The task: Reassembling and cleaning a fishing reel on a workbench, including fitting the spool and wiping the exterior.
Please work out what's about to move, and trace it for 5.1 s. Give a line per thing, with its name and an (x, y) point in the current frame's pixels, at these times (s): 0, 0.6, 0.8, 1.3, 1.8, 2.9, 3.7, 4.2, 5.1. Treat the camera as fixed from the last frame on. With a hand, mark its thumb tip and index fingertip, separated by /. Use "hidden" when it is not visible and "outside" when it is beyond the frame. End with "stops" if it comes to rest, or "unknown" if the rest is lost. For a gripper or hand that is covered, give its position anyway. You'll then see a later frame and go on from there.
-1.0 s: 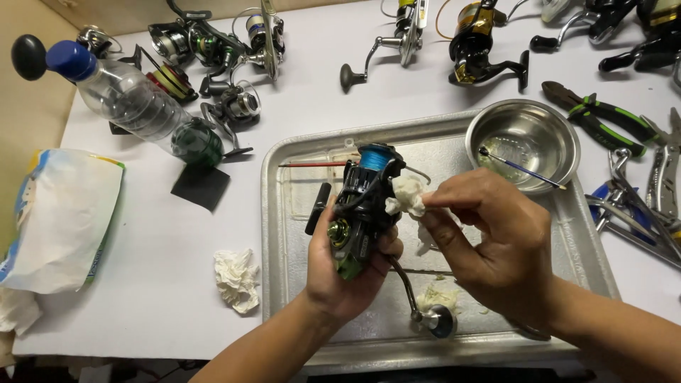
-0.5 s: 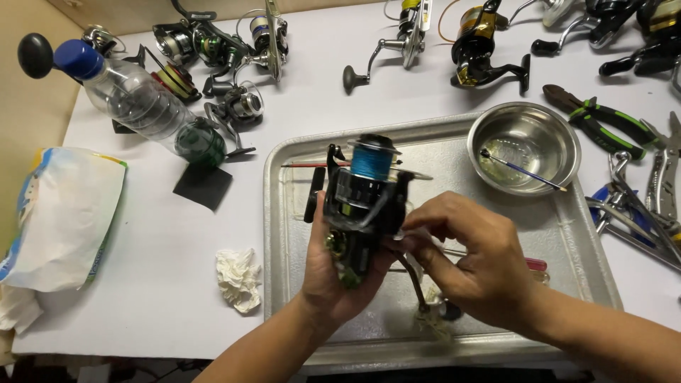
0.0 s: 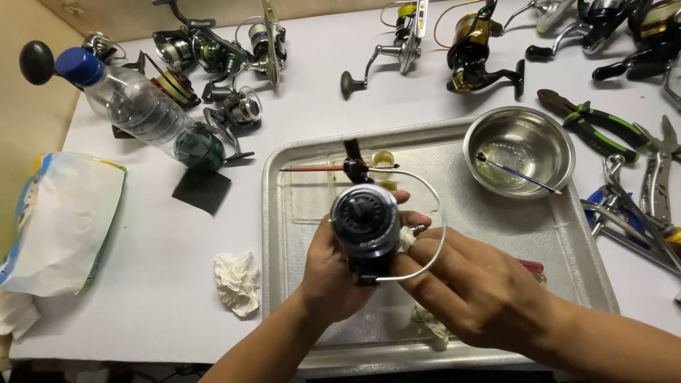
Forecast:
black spinning reel with blue line: (367, 229) (341, 257) (335, 255) (352, 280) (359, 274) (385, 301) (280, 66) outside (381, 6)
small white tissue wad: (406, 238) (367, 233) (371, 259) (391, 271) (396, 269) hidden (537, 247) hidden hidden
left hand: (350, 208)/(405, 199) (348, 204)/(377, 236) (348, 203)/(377, 235) (353, 207)/(383, 242) (353, 205)/(383, 236) (367, 225)/(376, 252) (245, 97)/(225, 62) (350, 38)/(349, 26) (375, 39)/(371, 27)
right hand: (410, 276)/(393, 258) (378, 251)/(378, 246) (387, 281)/(373, 278) (401, 281)/(428, 246) (411, 281)/(462, 273) (432, 316)/(403, 294) (503, 243)/(488, 251) (486, 260)/(474, 264) (504, 258)/(485, 262)

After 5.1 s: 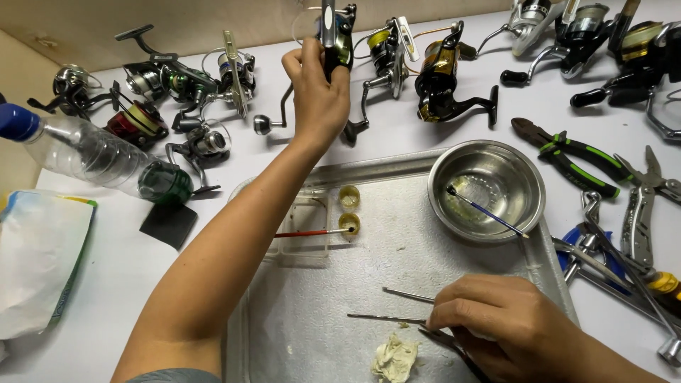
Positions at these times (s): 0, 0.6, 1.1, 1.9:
black spinning reel with blue line: (336, 40) (328, 50) (324, 51) (272, 74)
left hand: (335, 72)/(330, 60) (331, 79)/(325, 67) (346, 91)/(339, 75) (309, 295)/(322, 309)
right hand: (447, 323)/(432, 324) (433, 336)/(421, 327) (423, 345)/(420, 332) (429, 313)/(426, 301)

